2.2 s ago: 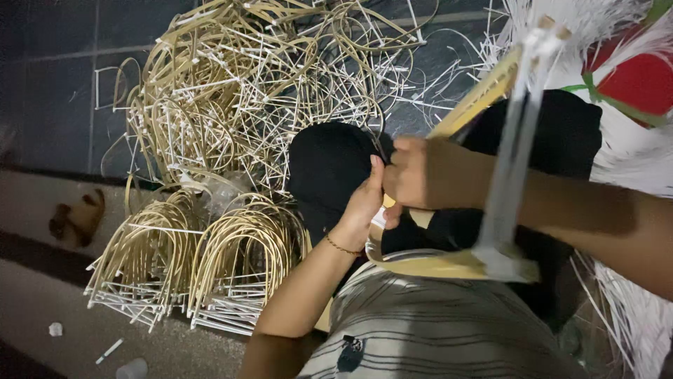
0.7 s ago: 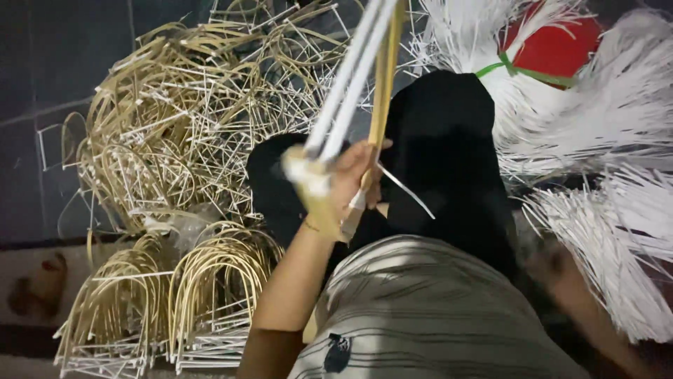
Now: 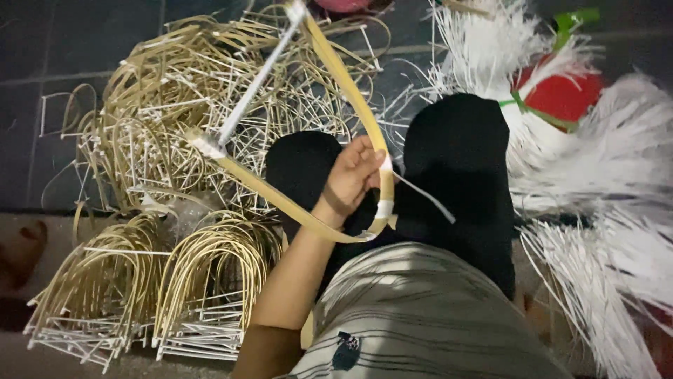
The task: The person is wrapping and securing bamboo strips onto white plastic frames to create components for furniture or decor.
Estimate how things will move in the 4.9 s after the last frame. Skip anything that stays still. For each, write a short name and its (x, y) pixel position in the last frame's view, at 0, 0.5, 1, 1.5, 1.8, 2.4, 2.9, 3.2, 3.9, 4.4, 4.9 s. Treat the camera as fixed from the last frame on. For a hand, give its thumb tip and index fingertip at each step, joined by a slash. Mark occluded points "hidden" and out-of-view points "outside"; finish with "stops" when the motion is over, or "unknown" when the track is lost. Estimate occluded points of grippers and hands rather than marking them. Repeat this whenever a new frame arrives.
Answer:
U-shaped bamboo frame with white crossbars: (310, 147) (312, 142) (309, 157) (376, 23) hidden hidden hidden hidden hidden hidden hidden
green-handled scissors: hidden (557, 278) (461, 226) hidden hidden hidden hidden hidden hidden hidden hidden
pair of U-shaped bamboo frames with white crossbars: hidden hidden hidden hidden hidden (191, 280) (207, 273) (206, 264) (372, 160) stops
white plastic binding strip: (419, 192) (420, 193) (395, 172) hidden hidden hidden hidden hidden hidden hidden hidden
left hand: (379, 151)/(383, 147) (382, 155)/(379, 137) (386, 164)/(383, 149) (379, 56)/(373, 59) (416, 37)/(412, 13) (201, 269)/(197, 261) (172, 277)/(162, 276) (151, 263)/(147, 265) (332, 190)/(321, 173) stops
right hand: (530, 321)/(546, 311) (532, 294)/(564, 286) (455, 239)/(478, 227) (535, 300)/(537, 282) (527, 297)/(536, 283) (507, 167)/(517, 153) (521, 141)/(526, 128) (504, 176)/(509, 160) (422, 176)/(424, 144) (424, 184)/(423, 149) (427, 182)/(427, 149)

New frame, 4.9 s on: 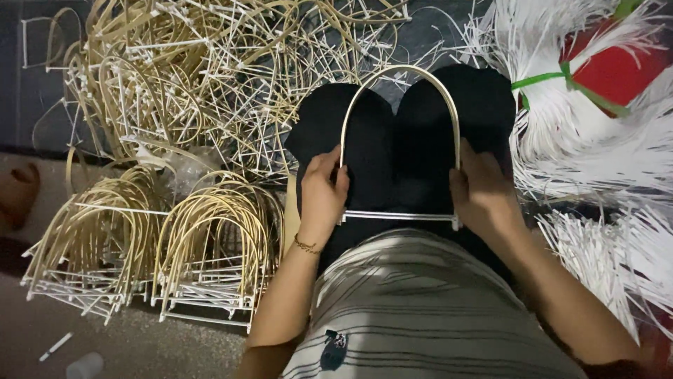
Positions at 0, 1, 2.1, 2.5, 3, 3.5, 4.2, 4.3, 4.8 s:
pair of U-shaped bamboo frames with white crossbars: (401, 145) (405, 140) (407, 135) (394, 134) (396, 134) (421, 133) (405, 148) (403, 149) (394, 149)
left hand: (343, 169)/(339, 147) (346, 166)/(343, 146) (345, 163)/(342, 143) (337, 163)/(332, 141) (339, 161)/(335, 150) (357, 155)/(351, 137) (352, 155)/(348, 134) (355, 155)/(351, 136) (348, 154)/(356, 128)
right hand: (454, 173)/(461, 137) (460, 168)/(466, 130) (453, 174)/(460, 150) (449, 176)/(452, 152) (451, 178)/(453, 153) (471, 171)/(481, 154) (456, 164)/(463, 153) (456, 165)/(463, 153) (430, 156)/(425, 146)

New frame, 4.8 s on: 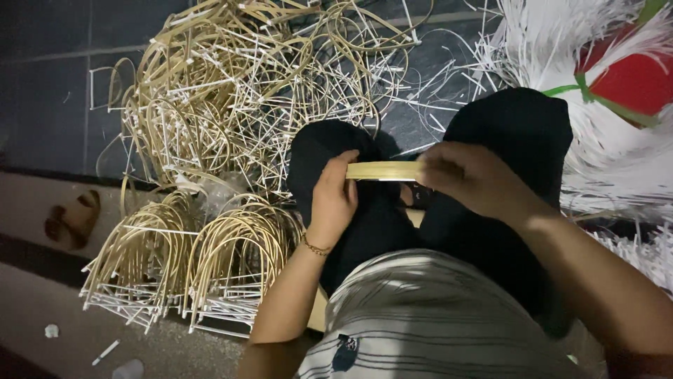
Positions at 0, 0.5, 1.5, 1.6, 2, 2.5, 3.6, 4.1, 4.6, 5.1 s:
pair of U-shaped bamboo frames with white crossbars: (391, 172) (395, 172) (386, 169) (385, 166) (402, 159) (395, 154) (414, 179) (403, 170) (390, 172) (383, 172)
long white plastic binding strip: hidden hidden hidden hidden hidden hidden (545, 136) (463, 96) (493, 225) (489, 204)
left hand: (351, 178)/(355, 154) (373, 170)/(377, 172) (366, 172)/(370, 160) (362, 173)/(367, 159) (360, 152)/(361, 137) (352, 150)/(349, 138) (374, 174)/(377, 157) (377, 172)/(378, 156) (379, 180)/(379, 165) (378, 181)/(382, 162)
right hand: (426, 177)/(422, 167) (424, 177)/(422, 171) (397, 170)/(393, 168) (398, 167)/(394, 162) (527, 168)/(520, 156) (666, 263)/(670, 261) (494, 168)/(483, 160) (442, 120)/(430, 108) (389, 189)/(407, 196) (389, 183)/(402, 188)

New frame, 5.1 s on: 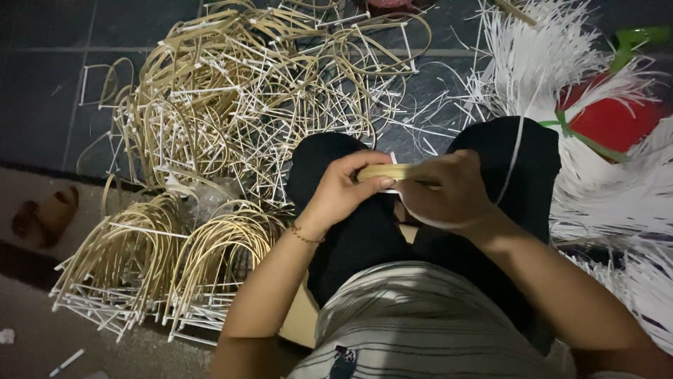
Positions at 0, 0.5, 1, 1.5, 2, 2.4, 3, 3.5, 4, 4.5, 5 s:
pair of U-shaped bamboo frames with white crossbars: (394, 174) (415, 179) (397, 180) (399, 177) (412, 185) (417, 188) (402, 180) (405, 183) (407, 185) (410, 184) (401, 183)
long white plastic binding strip: (494, 205) (397, 136) (387, 195) (415, 225) (425, 122) (415, 158) (395, 201) (399, 225) (415, 147) (370, 171) (393, 185)
left hand: (389, 183)/(392, 166) (391, 184)/(392, 166) (390, 189)/(395, 174) (391, 187)/(394, 173) (396, 197)/(391, 165) (391, 196)/(396, 179) (389, 183)/(384, 190) (390, 196)/(394, 190) (394, 201)/(397, 182) (391, 196)/(396, 174) (393, 193)/(397, 178)
right hand: (401, 184)/(412, 189) (394, 148)/(405, 152) (409, 201)/(414, 192) (403, 198)/(406, 200) (389, 144)/(404, 156) (443, 119)/(447, 126) (410, 184)/(410, 182) (399, 226)/(390, 219) (402, 150)/(407, 161) (409, 138)/(414, 144) (404, 219)/(397, 210)

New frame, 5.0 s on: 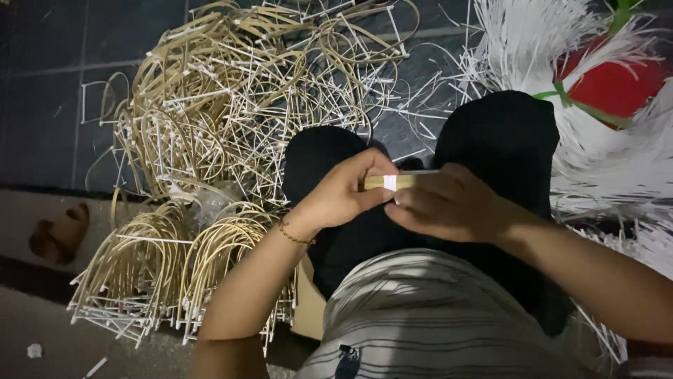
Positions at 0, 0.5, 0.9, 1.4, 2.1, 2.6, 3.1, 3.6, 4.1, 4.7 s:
pair of U-shaped bamboo frames with white crossbars: (400, 182) (403, 187) (404, 185) (397, 186) (406, 191) (400, 191) (385, 190) (406, 188) (400, 188) (405, 186)
long white plastic binding strip: (391, 186) (431, 172) (412, 178) (399, 199) (403, 157) (394, 192) (412, 206) (388, 177) (396, 193) (391, 221)
left hand: (392, 193)/(395, 178) (391, 202)/(396, 188) (392, 200)/(397, 175) (392, 197)/(399, 180) (397, 207)/(395, 186) (395, 202)/(401, 185) (390, 204)/(395, 182) (385, 202)/(384, 180) stops
right hand: (405, 220)/(396, 212) (401, 179)/(409, 174) (390, 150)/(399, 159) (420, 194)/(431, 191) (397, 157)/(412, 164) (419, 196)/(432, 190) (391, 193)/(394, 187) (364, 162)/(380, 168) (392, 224)/(377, 218) (395, 234)/(385, 228)

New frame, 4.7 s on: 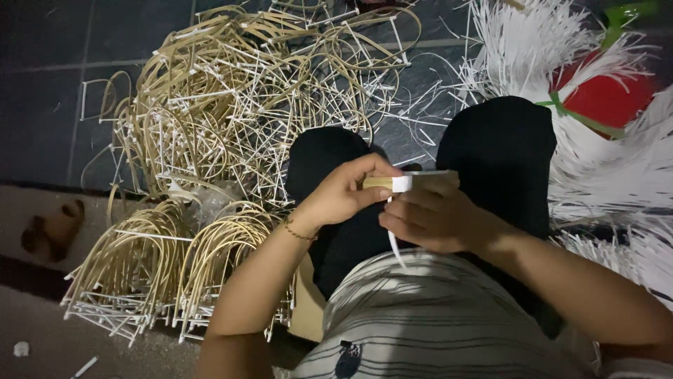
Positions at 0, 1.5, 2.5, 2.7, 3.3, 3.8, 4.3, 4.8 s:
pair of U-shaped bamboo frames with white crossbars: (408, 182) (405, 182) (396, 186) (396, 186) (393, 188) (391, 189) (391, 174) (415, 177)
long white plastic binding strip: (393, 216) (411, 221) (411, 168) (406, 168) (401, 171) (402, 171) (390, 155) (396, 217)
left hand: (390, 194)/(399, 178) (397, 196)/(403, 181) (408, 200)/(387, 168) (407, 200)/(385, 169) (407, 200)/(382, 176) (404, 197)/(381, 175) (396, 175)/(383, 148) (393, 169)/(383, 154)
right hand: (397, 228)/(388, 222) (418, 220)/(401, 208) (396, 167)/(397, 159) (393, 160)/(395, 153) (389, 175)/(390, 158) (397, 189)/(391, 168) (407, 201)/(403, 196) (420, 214)/(416, 206)

